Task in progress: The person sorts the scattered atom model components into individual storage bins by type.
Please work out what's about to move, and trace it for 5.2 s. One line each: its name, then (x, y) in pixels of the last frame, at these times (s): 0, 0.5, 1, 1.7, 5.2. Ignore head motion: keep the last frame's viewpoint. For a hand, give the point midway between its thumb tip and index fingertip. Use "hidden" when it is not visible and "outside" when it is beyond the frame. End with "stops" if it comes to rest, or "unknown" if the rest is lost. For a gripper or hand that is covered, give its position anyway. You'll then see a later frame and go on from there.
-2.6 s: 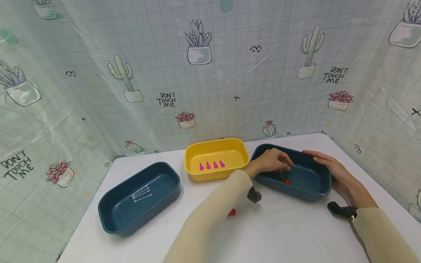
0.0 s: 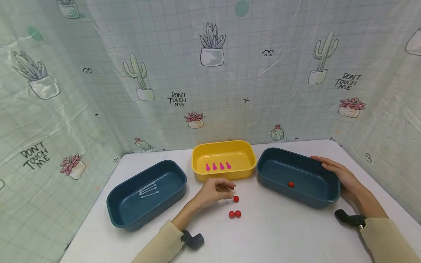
small red ball: (236, 199) (236, 199) (236, 199) (237, 198) (286, 162)
left hand: (233, 192) (233, 196) (235, 199) (236, 199) (286, 163)

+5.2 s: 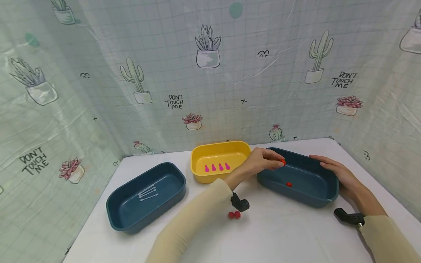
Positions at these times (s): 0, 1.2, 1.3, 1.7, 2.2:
small red ball: (284, 162) (295, 171) (295, 171) (291, 175) (294, 179)
left hand: (283, 163) (296, 172) (296, 172) (291, 175) (292, 174)

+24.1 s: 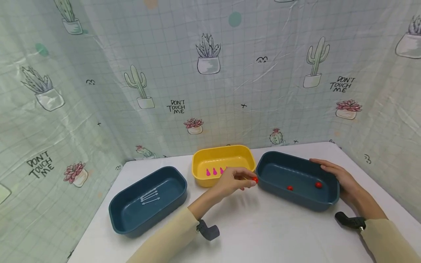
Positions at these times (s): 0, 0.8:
small red ball: (255, 180) (272, 167)
left hand: (255, 180) (273, 167)

